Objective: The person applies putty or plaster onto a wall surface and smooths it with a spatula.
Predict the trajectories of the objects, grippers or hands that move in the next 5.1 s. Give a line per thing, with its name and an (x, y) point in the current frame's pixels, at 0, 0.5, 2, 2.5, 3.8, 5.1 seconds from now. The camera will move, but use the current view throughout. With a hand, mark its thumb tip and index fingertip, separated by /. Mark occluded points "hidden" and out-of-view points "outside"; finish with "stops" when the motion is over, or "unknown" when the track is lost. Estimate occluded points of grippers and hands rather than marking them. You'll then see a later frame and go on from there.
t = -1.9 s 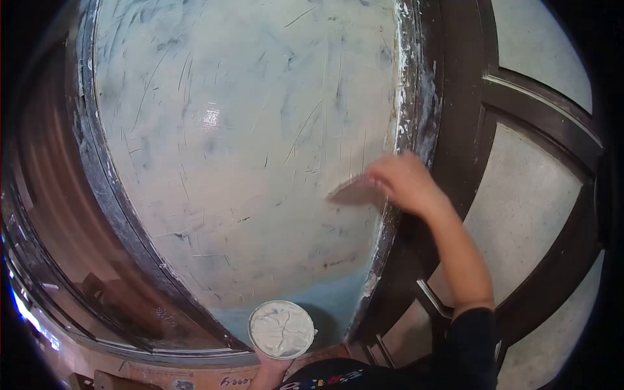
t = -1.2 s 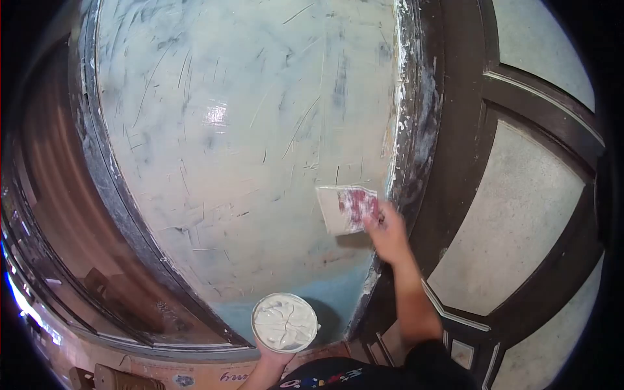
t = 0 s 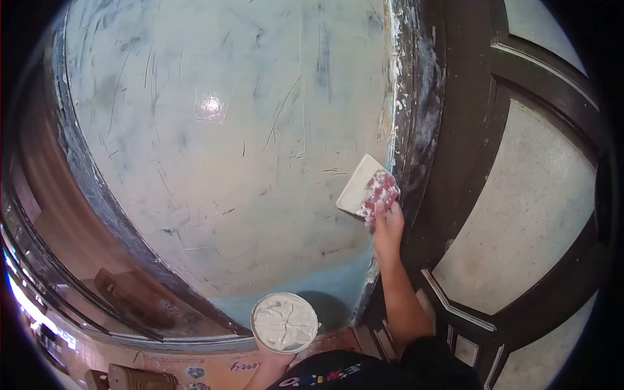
red putty spatula: (370, 190) (364, 177) (368, 199) (361, 210) (322, 251) (329, 265)
left hand: (256, 317)/(280, 302) (287, 315)/(293, 301) (267, 315)/(291, 301) (282, 314)/(294, 300) unknown
right hand: (377, 202)/(374, 200) (376, 206)/(370, 185) (384, 208)/(377, 208) (378, 216)/(372, 216) (343, 248)/(343, 243) (344, 254)/(345, 256)

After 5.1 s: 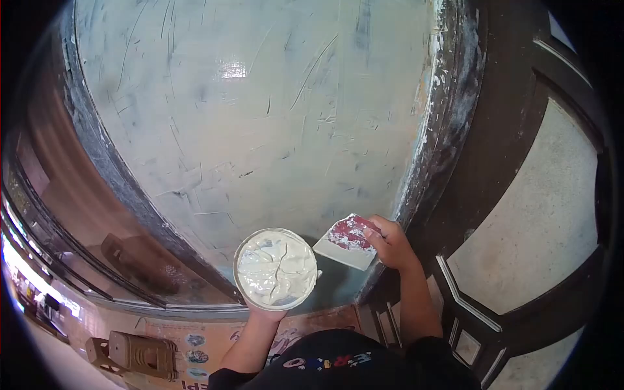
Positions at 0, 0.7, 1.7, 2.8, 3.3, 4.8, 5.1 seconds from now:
round tub of white putty: hidden (285, 276) (298, 288) (305, 309) hidden (292, 302) (286, 304)
red putty spatula: (348, 241) (383, 158) (394, 161) (378, 233) (373, 194) (379, 155) (382, 123)
right hand: (365, 231)/(366, 232) (385, 175)/(385, 166) (397, 176)/(398, 170) (402, 235)/(396, 220) (387, 210)/(384, 206) (390, 152)/(392, 149) (402, 121)/(405, 122)

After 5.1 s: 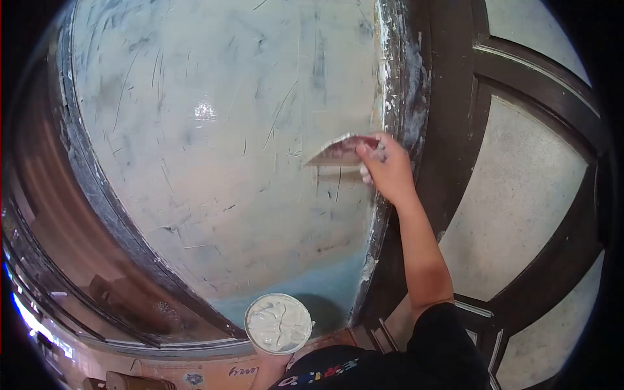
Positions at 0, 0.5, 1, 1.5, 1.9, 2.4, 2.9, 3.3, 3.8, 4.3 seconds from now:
round tub of white putty: (278, 324) (281, 320) (286, 324) (283, 323) (281, 322) (278, 321) (285, 319) (282, 323) (271, 322) (253, 317)
red putty spatula: (341, 151) (351, 231) (348, 202) (355, 202) (356, 232) (336, 253) (348, 232) (390, 161) (297, 29) (165, 22)
right hand: (358, 147)/(362, 147) (367, 218)/(369, 221) (358, 214)/(354, 208) (361, 211)/(363, 221) (363, 243)/(358, 247) (354, 249)/(352, 251) (364, 239)/(360, 239) (401, 174)/(401, 176) (332, 65)/(311, 35) (198, 30)/(170, 28)

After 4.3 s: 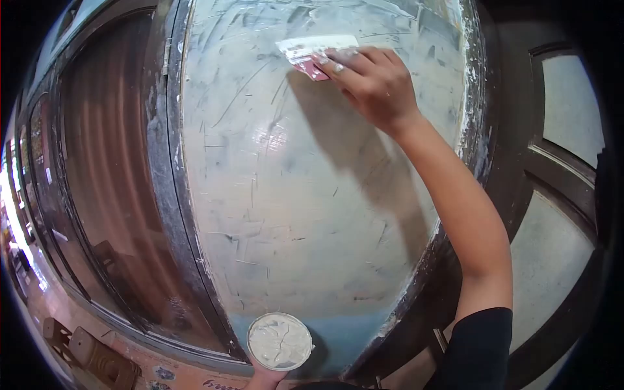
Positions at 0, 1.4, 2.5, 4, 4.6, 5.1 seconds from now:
round tub of white putty: (279, 341) (237, 314) (293, 316) (202, 290) (194, 294) (211, 299)
red putty spatula: (316, 55) (216, 206) (319, 285) (253, 230) (278, 17) (300, 9)
left hand: (246, 334)/(271, 320) (213, 304)/(239, 292) (265, 306)/(292, 288) (177, 277)/(203, 264) (172, 284)/(197, 270) (185, 289)/(211, 274)
right hand: (341, 77)/(321, 64) (250, 212)/(226, 200) (337, 281)/(338, 262) (272, 232)/(276, 221) (308, 3)/(296, 3) outside

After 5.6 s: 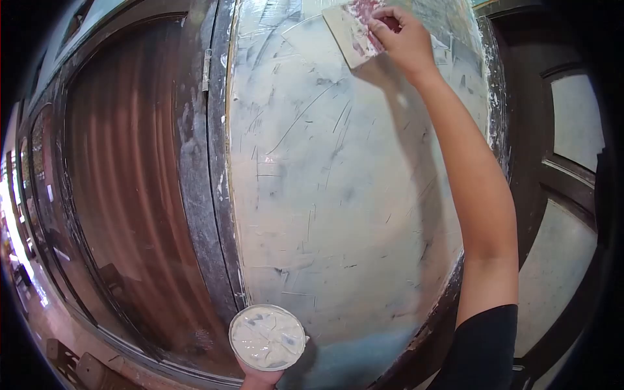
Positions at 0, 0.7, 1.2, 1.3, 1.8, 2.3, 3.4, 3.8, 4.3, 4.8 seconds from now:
round tub of white putty: (267, 337) (266, 339) (269, 343) (271, 342) (260, 343) (243, 342) (282, 351) (314, 350) (309, 347) (303, 321)
red putty spatula: (356, 30) (402, 24) (399, 18) (353, 18) (363, 9) (374, 4) (449, 39) (410, 35) (448, 121) (318, 295)
left hand: (235, 332)/(262, 313) (232, 334)/(257, 315) (237, 342)/(259, 326) (244, 347)/(262, 326) (228, 342)/(252, 326) (213, 335)/(232, 320) (249, 336)/(274, 321) (280, 328)/(305, 312) (278, 341)/(303, 324) (271, 310)/(299, 285)
right hand: (373, 19)/(372, 17) (418, 9)/(422, 11) (413, 10)/(426, 14) outside outside outside (460, 40)/(471, 45) (424, 32)/(433, 34) (460, 119)/(466, 116) (333, 296)/(325, 290)

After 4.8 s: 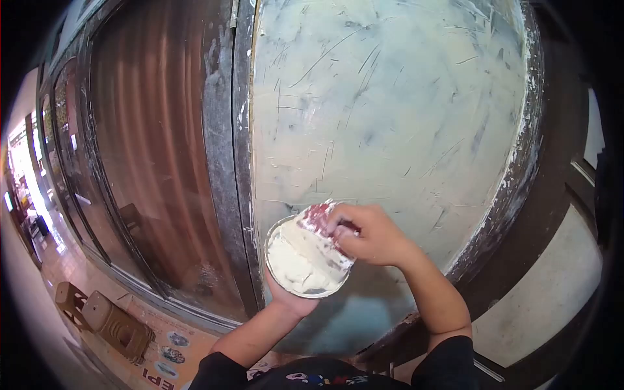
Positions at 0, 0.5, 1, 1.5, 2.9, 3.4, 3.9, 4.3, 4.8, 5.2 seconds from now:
round tub of white putty: (303, 261) (287, 262) (288, 266) (275, 258) (236, 261) (235, 268) (276, 301) (285, 314) (316, 344) (315, 350)
red putty spatula: (322, 234) (304, 239) (313, 233) (316, 119) outside outside (282, 279) (301, 299) (331, 330) (326, 337)
left hand: (273, 244)/(306, 223) (254, 247)/(286, 224) (255, 249)/(285, 226) (237, 247)/(266, 225) (209, 251)/(238, 237) (210, 258)/(237, 246) (255, 282)/(282, 274) (263, 301)/(290, 290) (292, 333)/(317, 319) (290, 340)/(315, 324)
right hand: (337, 238)/(330, 230) (349, 249)/(322, 234) (344, 235)/(324, 213) (350, 131)/(351, 109) outside outside (294, 274)/(300, 269) (314, 295)/(319, 291) (339, 330)/(343, 322) (334, 335)/(337, 326)

